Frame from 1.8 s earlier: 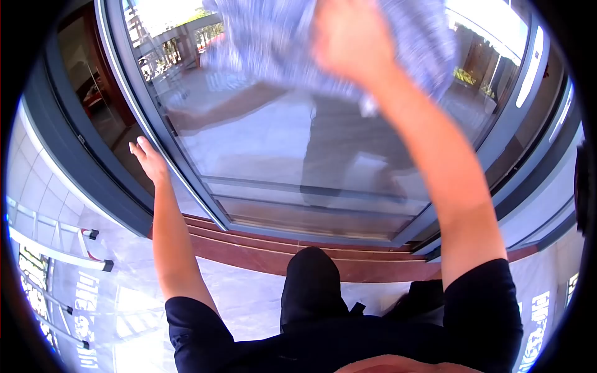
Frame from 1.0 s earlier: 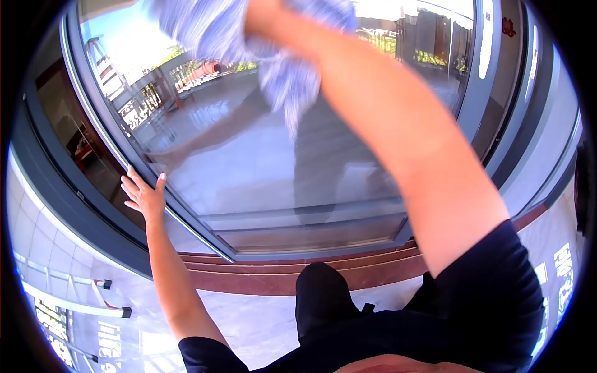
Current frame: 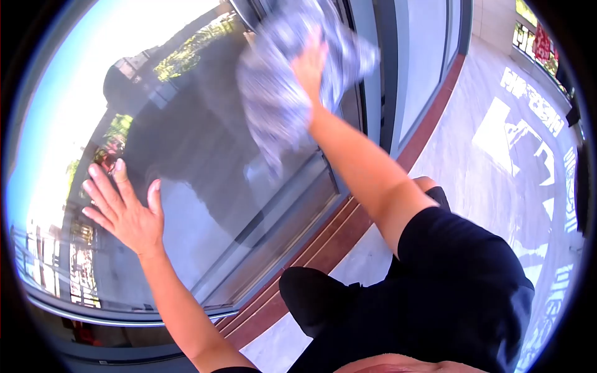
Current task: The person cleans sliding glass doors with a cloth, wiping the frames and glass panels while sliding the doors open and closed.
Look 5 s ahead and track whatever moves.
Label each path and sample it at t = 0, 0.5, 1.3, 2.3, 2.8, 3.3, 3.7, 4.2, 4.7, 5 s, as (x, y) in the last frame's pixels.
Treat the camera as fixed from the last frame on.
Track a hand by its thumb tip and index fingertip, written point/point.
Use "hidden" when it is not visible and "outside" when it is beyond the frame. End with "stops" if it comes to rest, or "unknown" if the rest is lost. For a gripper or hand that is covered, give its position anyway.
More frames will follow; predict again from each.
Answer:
blue-gray striped cloth: (294, 79) (290, 78) (340, 115) (337, 100) (337, 98) (353, 95) (346, 92) (348, 126) (327, 67) (343, 91)
gray-framed sliding glass door: (168, 149) (215, 146) (207, 124) (254, 100) (259, 100) (276, 104) (266, 103) (247, 112) (253, 106) (251, 105)
left hand: (156, 176)/(115, 154) (166, 179)/(127, 158) (165, 179)/(124, 161) (219, 127)/(199, 96) (222, 126)/(200, 95) unknown
right hand: (260, 62)/(276, 30) (276, 69)/(293, 42) (309, 110)/(317, 93) (323, 94)/(324, 83) (322, 88)/(320, 81) (338, 75)/(336, 70) (330, 72)/(327, 65) (334, 110)/(330, 101) (313, 49)/(308, 34) (325, 73)/(321, 61)

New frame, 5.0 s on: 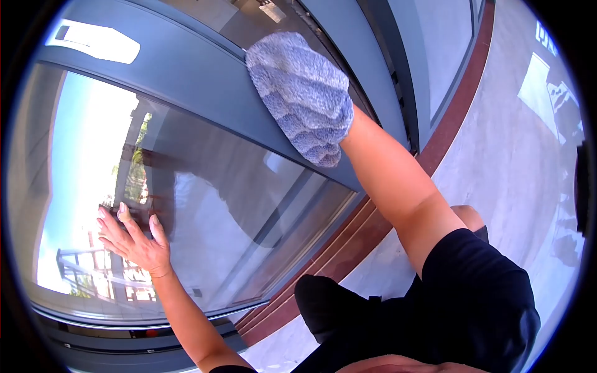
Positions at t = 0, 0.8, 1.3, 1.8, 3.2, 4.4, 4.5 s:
blue-gray striped cloth: (301, 96) (308, 107) (293, 97) (292, 103) (309, 119) (298, 122) (301, 121)
gray-framed sliding glass door: (163, 182) (152, 186) (175, 179) (175, 191) (133, 191) (165, 153) (168, 150)
left hand: (150, 214)/(120, 201) (149, 216)/(119, 203) (154, 213)/(123, 201) (152, 210)/(125, 197) (187, 30)/(206, 11) (216, 11)/(211, 3) (213, 16)/(211, 1)
right hand: (266, 79)/(253, 65) (269, 88)/(261, 80) (254, 84)/(243, 62) (264, 99)/(258, 92) (276, 97)/(271, 94) (286, 97)/(270, 96) (289, 96)/(273, 94)

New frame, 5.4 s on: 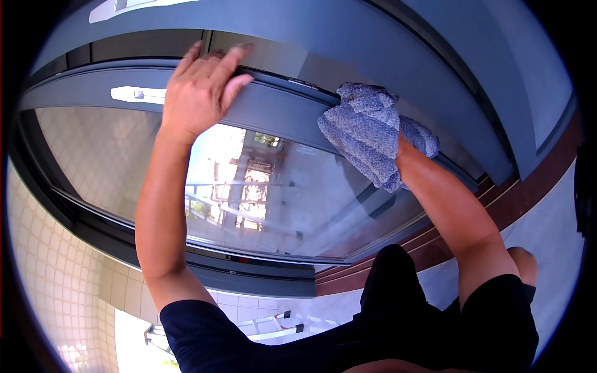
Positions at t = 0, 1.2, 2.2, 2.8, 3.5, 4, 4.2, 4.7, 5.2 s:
gray-framed sliding glass door: (238, 177) (234, 180) (234, 182) (220, 184) (213, 182) (216, 178) (222, 181) (228, 173) (233, 177)
left hand: (240, 76)/(239, 49) (163, 48)/(151, 34) (191, 64)/(171, 43) (244, 80)/(220, 48) (159, 59)/(129, 46) (160, 56)/(139, 43) (220, 66)/(201, 41) (173, 58)/(161, 40) (211, 66)/(196, 45)

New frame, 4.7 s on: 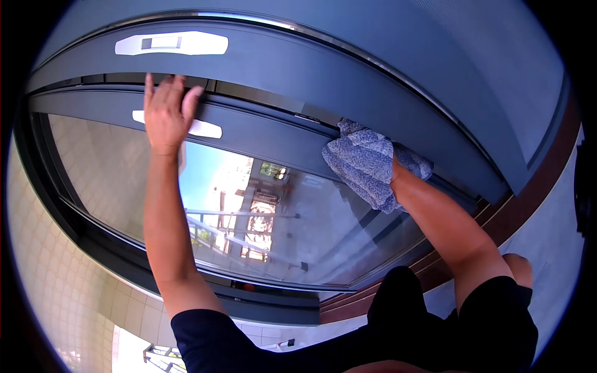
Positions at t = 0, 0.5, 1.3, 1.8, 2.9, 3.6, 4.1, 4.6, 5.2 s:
blue-gray striped cloth: (366, 164) (365, 164) (371, 162) (367, 163) (367, 161) (365, 158) (337, 147) (389, 180) (357, 176)
gray-framed sliding glass door: (243, 198) (247, 201) (226, 209) (235, 201) (280, 206) (263, 195) (263, 206) (271, 216) (274, 222)
left hand: (196, 92)/(185, 74) (230, 102)/(217, 82) (195, 97)/(171, 72) (135, 79)/(118, 71) (335, 152)/(308, 109) (257, 123)/(252, 102) (267, 121)/(268, 102) (299, 126)/(298, 112) (292, 137)/(292, 125)
right hand: (361, 131)/(344, 129) (359, 132)/(342, 132) (358, 131)/(340, 128) (359, 132)/(342, 131) (357, 131)/(341, 126) (348, 139)/(343, 125) (317, 141)/(310, 126) (371, 166)/(365, 158) (332, 154)/(320, 143)

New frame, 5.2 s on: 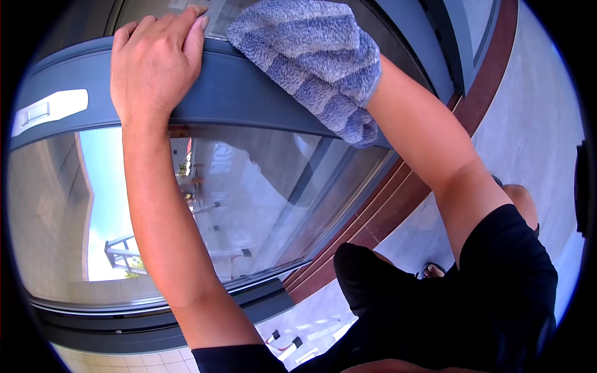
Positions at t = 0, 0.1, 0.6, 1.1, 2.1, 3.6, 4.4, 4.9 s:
blue-gray striped cloth: (312, 65) (308, 61) (298, 64) (326, 83) (224, 28) (314, 94) (238, 85) (358, 124)
gray-framed sliding glass door: (191, 186) (191, 187) (188, 189) (169, 189) (135, 205) (147, 213) (169, 211) (183, 207)
left hand: (201, 21)/(200, 8) (201, 22)/(201, 9) (203, 24)/(194, 15) (120, 34)/(114, 20) (93, 36)/(88, 41) (87, 40)/(85, 27) (89, 43)/(89, 36) (115, 35)/(108, 23)
right hand: (268, 39)/(244, 30) (262, 38)/(236, 32) (250, 50)/(226, 39) (298, 57)/(271, 40) (156, 9)/(153, 2) (273, 77)/(262, 62) (175, 75)/(165, 77) (329, 98)/(326, 88)

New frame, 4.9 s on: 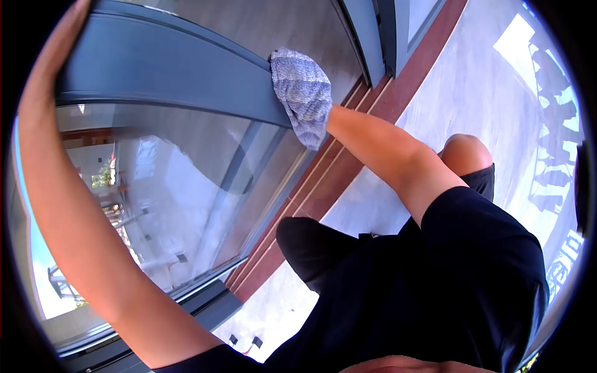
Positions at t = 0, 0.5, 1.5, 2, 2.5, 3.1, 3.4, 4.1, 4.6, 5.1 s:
blue-gray striped cloth: (302, 95) (280, 73) (266, 56) (293, 85) (196, 29) (232, 49) (284, 83) (315, 103) (310, 87) (183, 38)
gray-framed sliding glass door: (126, 182) (89, 186) (100, 180) (93, 194) (107, 182) (97, 197) (94, 206) (150, 168) (110, 162) (142, 174)
right hand: (276, 71)/(273, 61) (250, 58)/(243, 40) (233, 48)/(220, 29) (264, 60)/(255, 46) (165, 35)/(148, 27) (199, 44)/(185, 26) (242, 57)/(230, 47) (290, 77)/(284, 71) (279, 70)/(267, 55) (144, 40)/(134, 34)

